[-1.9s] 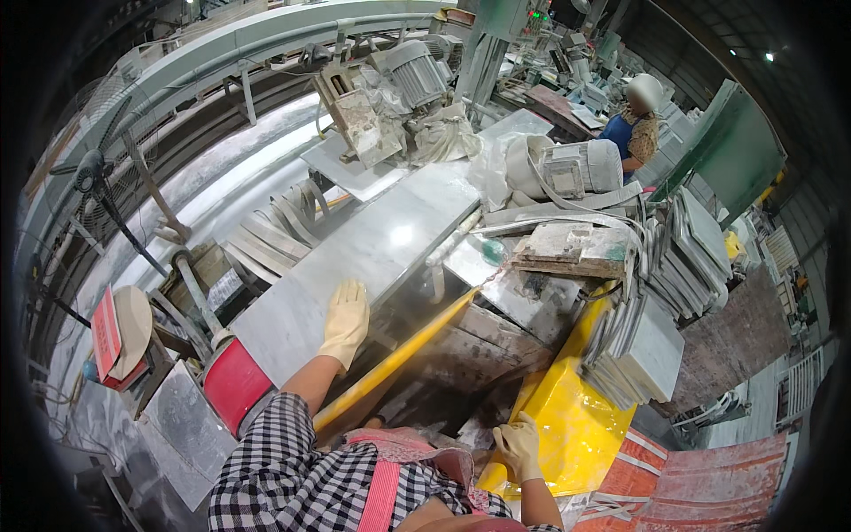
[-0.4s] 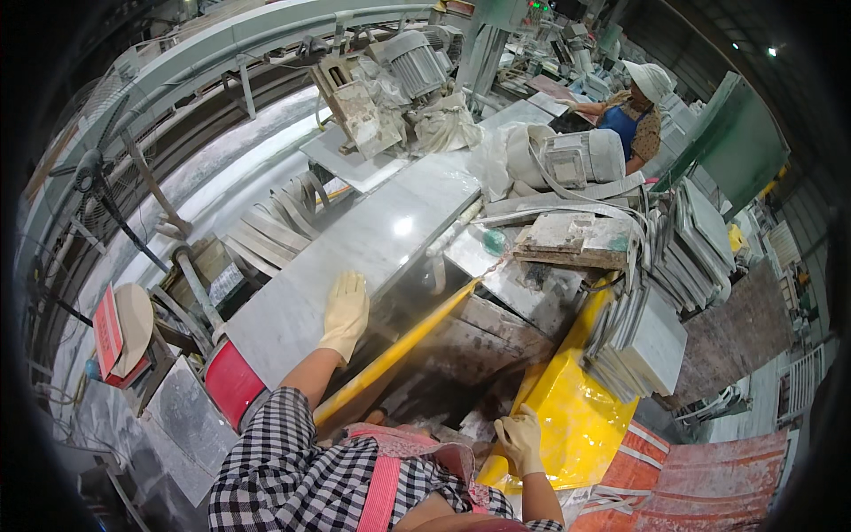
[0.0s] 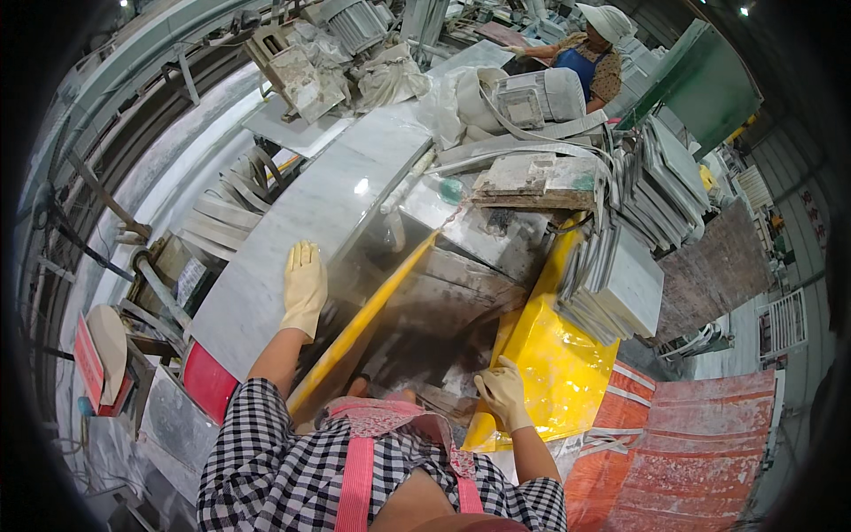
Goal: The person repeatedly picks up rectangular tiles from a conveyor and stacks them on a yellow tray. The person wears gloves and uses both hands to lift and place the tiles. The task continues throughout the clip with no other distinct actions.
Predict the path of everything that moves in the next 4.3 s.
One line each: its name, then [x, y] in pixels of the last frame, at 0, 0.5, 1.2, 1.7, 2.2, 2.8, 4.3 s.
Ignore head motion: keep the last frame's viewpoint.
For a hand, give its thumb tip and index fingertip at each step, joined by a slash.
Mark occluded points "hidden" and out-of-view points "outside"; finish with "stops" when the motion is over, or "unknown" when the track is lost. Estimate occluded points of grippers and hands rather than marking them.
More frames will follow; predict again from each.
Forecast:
grey marble tile: [234, 331] [234, 331] [234, 331] [234, 331] [230, 348] [231, 356] [646, 289]
left hand: [318, 264]/[312, 244] [317, 263]/[312, 244] [318, 264]/[312, 244] [327, 261]/[318, 239] [215, 316]/[204, 312] [200, 332]/[199, 325] [626, 226]/[602, 230]
right hand: [477, 378]/[484, 383] [479, 376]/[486, 384] [478, 377]/[484, 383] [484, 373]/[488, 375] [482, 374]/[489, 378] [475, 377]/[480, 385] [651, 304]/[654, 294]

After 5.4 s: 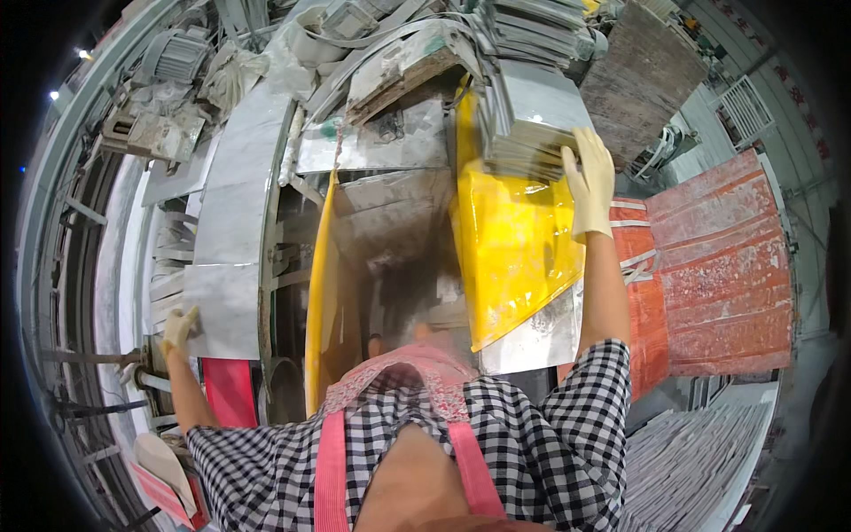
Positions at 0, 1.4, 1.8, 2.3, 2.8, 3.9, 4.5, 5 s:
grey marble tile: [222, 313] [538, 93] [529, 94] [539, 103] [540, 102] [550, 99] stops
grey marble tile: [230, 229] [230, 229] [230, 229] [230, 229] [230, 229] [237, 259] [231, 263] [226, 247]
left hand: [192, 308]/[185, 312] [512, 69]/[510, 78] [509, 84]/[480, 85] [522, 98]/[493, 86] [518, 100]/[488, 86] [213, 269]/[202, 270] [203, 274]/[192, 282] [200, 249]/[197, 258]
right hand: [566, 146]/[576, 127] [602, 127]/[611, 119] [569, 120]/[574, 114] [581, 126]/[585, 120] [595, 125]/[588, 117] [483, 264]/[485, 236] stops

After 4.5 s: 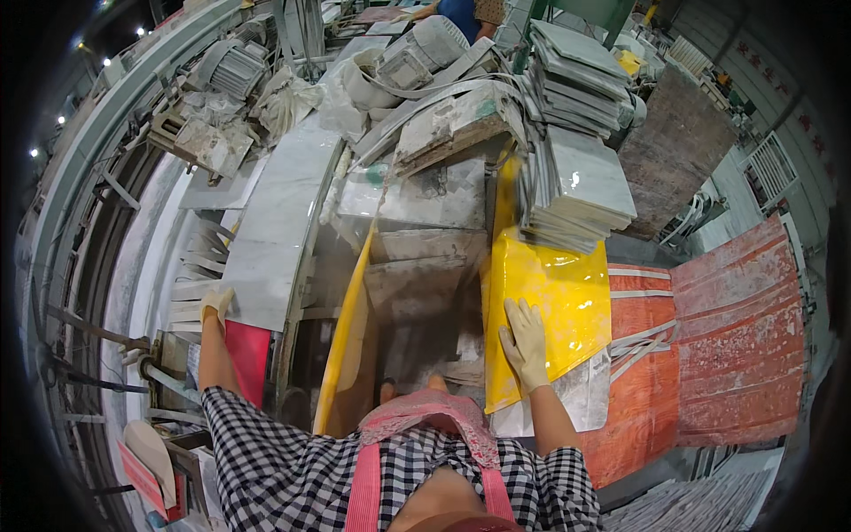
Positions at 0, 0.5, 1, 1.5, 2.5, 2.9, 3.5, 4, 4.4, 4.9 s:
grey marble tile: [259, 286] [259, 273] [380, 163] [591, 159] [584, 170] [586, 166] [586, 166] [569, 161] stops
left hand: [230, 289]/[217, 294] [234, 269]/[229, 276] [318, 190]/[316, 163] [575, 141]/[569, 147] [565, 175]/[549, 157] [330, 248]/[317, 227] [300, 279]/[284, 256] [331, 260]/[321, 236] [543, 181]/[530, 161] [561, 179]/[550, 177]
right hand: [505, 329]/[511, 303] [505, 329]/[512, 303] [604, 262]/[611, 247] [645, 182]/[637, 175] [633, 191]/[628, 184] [510, 292]/[504, 280] [476, 318]/[482, 318] [610, 180]/[627, 173] [614, 189]/[619, 185] [608, 187]/[616, 185]

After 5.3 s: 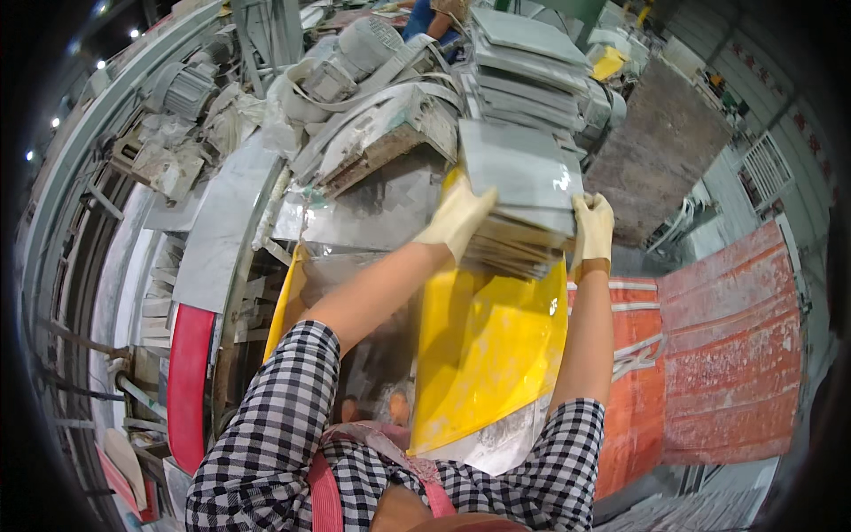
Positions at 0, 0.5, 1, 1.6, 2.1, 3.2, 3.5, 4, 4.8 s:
grey marble tile: [519, 166] [531, 186] [533, 182] stops
left hand: [495, 189]/[481, 182] [497, 203]/[487, 194] [509, 181]/[480, 161] [503, 181]/[477, 162] [245, 309]/[231, 281] [239, 321]/[220, 302] stops
right hand: [573, 193]/[576, 206] [577, 202]/[587, 192] [582, 204]/[584, 188] [602, 199]/[609, 187] [424, 346]/[423, 326] [417, 347]/[420, 343] stops

